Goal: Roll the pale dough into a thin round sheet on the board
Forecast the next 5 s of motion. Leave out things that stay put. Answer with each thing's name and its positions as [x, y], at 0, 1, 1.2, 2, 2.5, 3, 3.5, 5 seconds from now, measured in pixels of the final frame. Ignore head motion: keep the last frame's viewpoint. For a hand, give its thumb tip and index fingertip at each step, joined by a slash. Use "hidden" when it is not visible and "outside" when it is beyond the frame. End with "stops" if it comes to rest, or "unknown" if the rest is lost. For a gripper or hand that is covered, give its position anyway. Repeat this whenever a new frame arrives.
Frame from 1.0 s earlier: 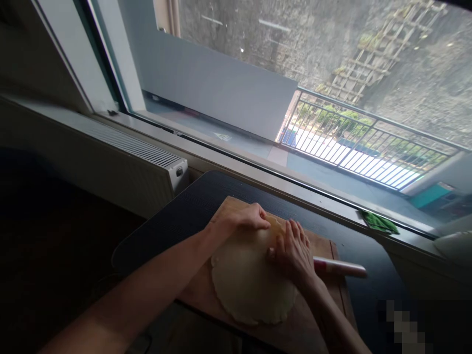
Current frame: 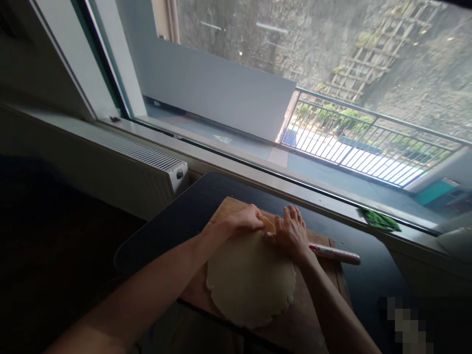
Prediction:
pale dough sheet: [251, 276] [252, 259] [253, 260] [255, 272] [254, 279] [255, 279] [254, 273] hidden
wooden rolling pin with red and white label: [313, 250] [316, 266] [314, 251] [315, 255] [314, 264] [314, 251] [317, 276] [319, 270]
right hand: [281, 225]/[286, 215] [275, 230]/[279, 221] [275, 222]/[281, 216] [277, 227]/[279, 220] [277, 228]/[280, 219] [278, 230]/[283, 222] [276, 240]/[282, 228] [283, 245]/[288, 231]

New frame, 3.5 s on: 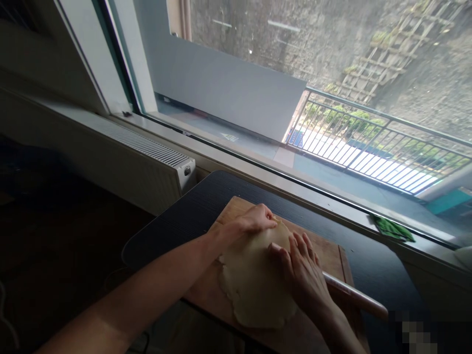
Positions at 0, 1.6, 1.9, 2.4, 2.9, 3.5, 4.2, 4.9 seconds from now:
pale dough sheet: [260, 272] hidden [257, 277] [259, 263] [256, 263] [258, 268] [255, 278] [263, 269]
wooden rolling pin with red and white label: [326, 280] [329, 274] [327, 283] [329, 272] [330, 263] [330, 267] [328, 279] [327, 258]
right hand: [284, 240]/[289, 228] [290, 246]/[295, 231] [289, 254]/[293, 238] unknown

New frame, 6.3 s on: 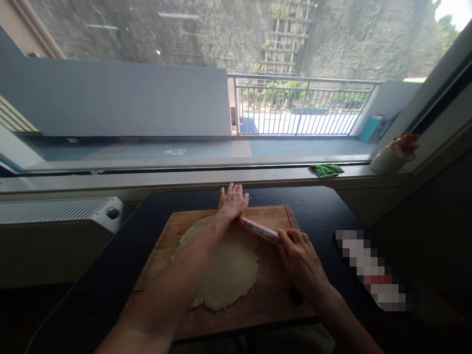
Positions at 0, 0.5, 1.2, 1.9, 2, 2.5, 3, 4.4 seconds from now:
wooden rolling pin with red and white label: [262, 231] [237, 230] [232, 251] [233, 254] [239, 243] [235, 262] [247, 239] [247, 242]
left hand: [248, 192]/[242, 185] [208, 210]/[206, 202] [204, 224]/[204, 213] [208, 240]/[203, 223] [221, 221]/[216, 210] [216, 241]/[216, 223] [235, 211]/[230, 202] [234, 210]/[230, 202]
right hand: [283, 245]/[278, 229] [249, 234]/[248, 231] [262, 265]/[255, 250] [267, 267]/[258, 247] [269, 256]/[262, 236] [271, 289]/[262, 262] [277, 258]/[266, 243] [274, 260]/[265, 244]

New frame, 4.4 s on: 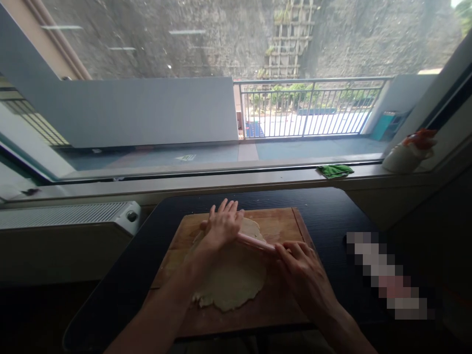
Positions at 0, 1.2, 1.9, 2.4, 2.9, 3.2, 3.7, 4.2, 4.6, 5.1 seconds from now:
wooden rolling pin with red and white label: [255, 244] [279, 243] [281, 242] [274, 241] [266, 250] [281, 242] [274, 248] [277, 249] [280, 247] [260, 258]
left hand: [242, 213]/[238, 205] [266, 193]/[263, 188] [264, 193]/[261, 187] [254, 215]/[252, 204] [242, 231]/[245, 215] [260, 201]/[256, 193] [249, 217]/[248, 209] [256, 203]/[254, 197] [268, 195]/[264, 189] [240, 216]/[243, 207]
right hand: [282, 261]/[273, 246] [304, 260]/[298, 246] [308, 260]/[302, 248] [297, 255]/[291, 243] [303, 270]/[294, 252] [308, 259]/[302, 243] [307, 272]/[299, 252] [306, 274]/[297, 253] [309, 274]/[302, 258] [287, 285]/[279, 263]

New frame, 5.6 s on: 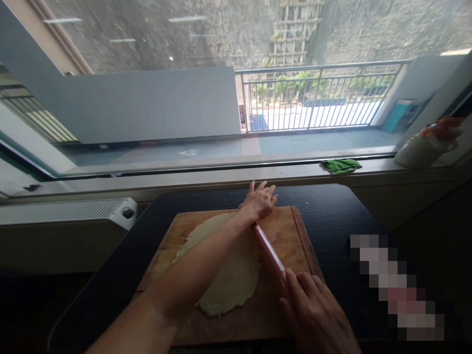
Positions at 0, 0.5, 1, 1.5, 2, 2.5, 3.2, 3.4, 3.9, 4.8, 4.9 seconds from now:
wooden rolling pin with red and white label: [269, 250] [271, 262] [258, 269] [278, 249] [250, 249] [234, 257] [235, 261] [238, 257] [211, 264] [157, 273] [155, 274]
left hand: [278, 195]/[276, 186] [256, 204]/[254, 197] [239, 226]/[241, 212] [274, 198]/[270, 191] [218, 215]/[227, 208] [221, 216]/[223, 209] [216, 228]/[223, 218] [224, 221]/[227, 211] [176, 280]/[187, 260] [119, 333]/[122, 300] [114, 337]/[121, 301]
right hand: [290, 297]/[284, 273] [300, 301]/[294, 275] [294, 315]/[283, 284] [306, 286]/[301, 266] [266, 274]/[255, 255] [256, 277]/[247, 257] [259, 278]/[251, 260] [262, 274]/[255, 255] [238, 269]/[236, 265] [158, 219]/[162, 209] [151, 221]/[156, 210]

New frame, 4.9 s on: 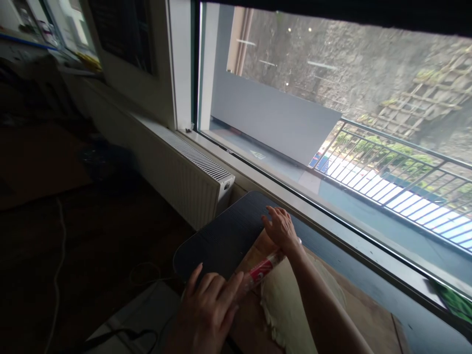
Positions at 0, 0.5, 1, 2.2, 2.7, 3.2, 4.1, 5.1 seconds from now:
wooden rolling pin with red and white label: [262, 269] [256, 276] [281, 296] [266, 280] [260, 267] [278, 290] [288, 277] [290, 284]
left hand: [228, 301]/[246, 276] [228, 302]/[241, 276] [254, 312]/[265, 288] [242, 292]/[253, 273] [235, 288]/[243, 267] [251, 301]/[258, 283] [271, 283]/[276, 264] [268, 291]/[276, 273]
right hand: [265, 216]/[268, 207] [269, 230]/[268, 219] [313, 297]/[321, 270] [291, 248]/[292, 235] [275, 218]/[282, 214] [314, 286]/[319, 264] [312, 243]/[314, 234] [316, 252]/[311, 245]

